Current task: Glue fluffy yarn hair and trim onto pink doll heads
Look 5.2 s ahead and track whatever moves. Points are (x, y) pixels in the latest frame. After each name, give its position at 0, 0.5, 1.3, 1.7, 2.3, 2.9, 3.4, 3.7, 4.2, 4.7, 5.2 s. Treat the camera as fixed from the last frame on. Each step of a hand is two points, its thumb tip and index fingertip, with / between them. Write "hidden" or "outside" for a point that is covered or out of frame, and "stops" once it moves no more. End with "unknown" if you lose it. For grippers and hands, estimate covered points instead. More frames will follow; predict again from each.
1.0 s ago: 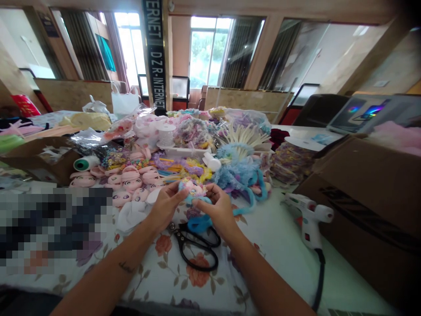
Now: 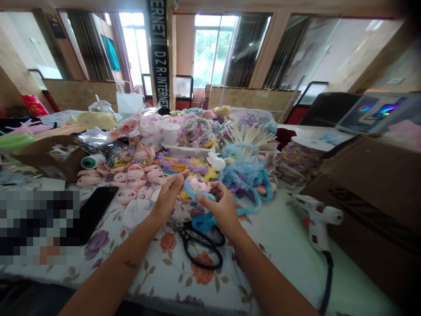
left hand: (184, 176)/(190, 172) (122, 189)/(102, 179) (206, 188)/(202, 171) (204, 189)/(203, 182) (195, 183)/(198, 181) (189, 183)/(190, 180) (187, 182)/(189, 176) (189, 179)/(192, 175) (189, 177)/(193, 175) (197, 220)/(201, 177) (192, 206)/(197, 182)
right hand: (197, 195)/(209, 189) (202, 189)/(212, 187) (205, 189)/(212, 187) (202, 191)/(211, 190) (203, 191)/(211, 189) (200, 197)/(210, 189) (199, 201)/(210, 191) (200, 196)/(212, 187) (203, 195)/(213, 186) (206, 206)/(206, 186) (198, 201)/(201, 183)

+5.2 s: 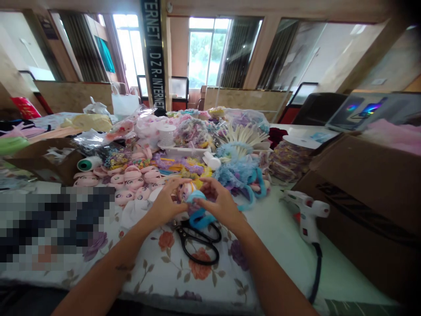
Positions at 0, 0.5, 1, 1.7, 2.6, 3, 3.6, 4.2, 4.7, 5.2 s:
pink doll head with yarn trim: (189, 190) (173, 178) (176, 180) (170, 179) (177, 195) (180, 198) (178, 198) (178, 198) (181, 198) (180, 201)
blue fluffy yarn strand: (203, 219) (227, 211) (221, 214) (203, 206) (206, 205) (208, 205) (205, 205) (204, 205) (207, 204) (210, 203)
black scissors: (193, 239) (193, 239) (193, 239) (189, 233) (217, 241) (216, 248) (213, 249) stops
left hand: (189, 205)/(193, 181) (178, 190)/(174, 167) (180, 188)/(176, 166) (170, 188)/(172, 167) (175, 209)/(185, 186) (173, 210)/(184, 186) (174, 213)/(185, 186) (173, 213)/(185, 186) (174, 212)/(185, 187) (175, 215)/(185, 191)
right hand: (195, 200)/(197, 182) (182, 215)/(174, 212) (172, 221)/(167, 212) (197, 239)/(197, 233) (210, 244)/(217, 256) (210, 253)/(217, 262) (214, 254)/(216, 266) (212, 253)/(212, 263) (217, 244)/(212, 270) (214, 254)/(222, 274)

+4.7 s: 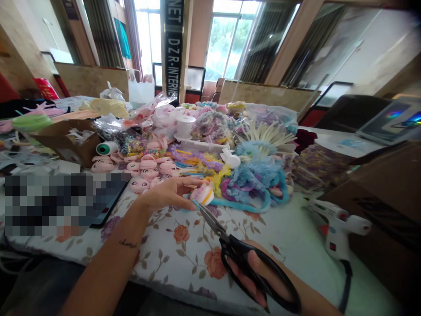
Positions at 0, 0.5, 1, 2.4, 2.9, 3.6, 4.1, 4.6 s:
pink doll head with yarn trim: (203, 194) (201, 198) (201, 198) (200, 195) (200, 194) (200, 195) (199, 197) (188, 169)
blue fluffy yarn strand: (233, 205) (234, 204) (233, 205) (231, 206) (231, 205) (230, 206) (230, 206) (218, 205)
black scissors: (238, 251) (234, 251) (235, 251) (232, 248) (233, 246) (232, 245) (230, 244) (248, 239)
left hand: (196, 209)/(207, 184) (196, 211)/(206, 188) (194, 210)/(205, 188) (192, 209)/(205, 186) (193, 207)/(205, 184) (192, 208)/(204, 185) (192, 211)/(203, 188) (189, 179)/(189, 162)
right hand: (247, 250)/(233, 274) (239, 259)/(243, 280) (237, 255)/(234, 278) (240, 242)/(240, 277) (238, 241)/(236, 277) (236, 237)/(235, 274) (230, 236)/(236, 270) (230, 244)/(247, 251)

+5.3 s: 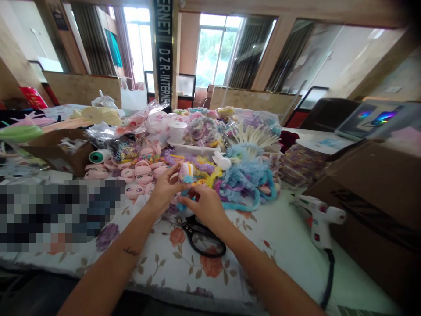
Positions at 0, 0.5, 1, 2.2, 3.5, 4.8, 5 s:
pink doll head with yarn trim: (186, 173) (189, 177) (193, 180) (195, 183) (199, 190) stops
white hot glue gun: (321, 216) (321, 216) (321, 216) hidden (236, 233) stops
left hand: (191, 186)/(184, 162) (191, 181)/(187, 166) (194, 196)/(192, 170) (197, 195)/(197, 172) (198, 204)/(203, 180) stops
right hand: (181, 197)/(188, 199) (224, 199)/(229, 192) (199, 197)/(193, 183) unknown

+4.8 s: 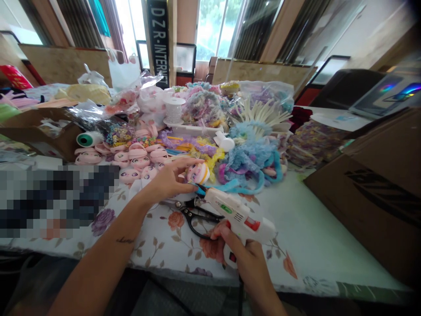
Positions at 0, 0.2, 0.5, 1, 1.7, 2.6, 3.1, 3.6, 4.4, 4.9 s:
pink doll head with yarn trim: (198, 174) (198, 174) (199, 174) (198, 174) (198, 173) (194, 168) (192, 167) (189, 162) (204, 172) (204, 175)
white hot glue gun: (239, 219) (240, 218) (240, 219) (240, 219) (240, 219) (249, 220) (352, 228) (352, 216) (350, 196) (350, 196)
left hand: (197, 189)/(203, 162) (197, 189)/(204, 162) (198, 189)/(204, 163) (197, 188)/(205, 162) (198, 188)/(203, 162) (197, 183)/(198, 155) (196, 179)/(195, 155) (194, 171)/(188, 150) (206, 189)/(206, 160) (205, 189)/(207, 164)
right hand: (222, 223)/(216, 239) (223, 222)/(216, 240) (223, 223)/(216, 240) (223, 223)/(217, 241) (221, 225)/(216, 241) (228, 226)/(221, 226) (316, 221)/(310, 223) unknown

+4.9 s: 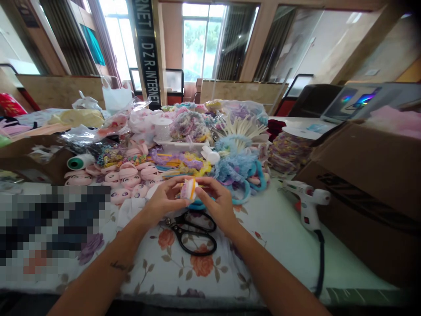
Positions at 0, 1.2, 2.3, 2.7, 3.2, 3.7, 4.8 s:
left hand: (190, 203)/(192, 179) (191, 205)/(192, 178) (185, 195)/(188, 171) (186, 198)/(192, 173) (192, 198)/(188, 172) (196, 203)/(199, 179) (198, 204)/(205, 185)
right hand: (196, 188)/(195, 182) (197, 187)/(196, 182) (196, 185)/(193, 179) (187, 190)/(189, 188) (193, 188)/(193, 185) (188, 192)/(191, 189) (186, 198)/(191, 192)

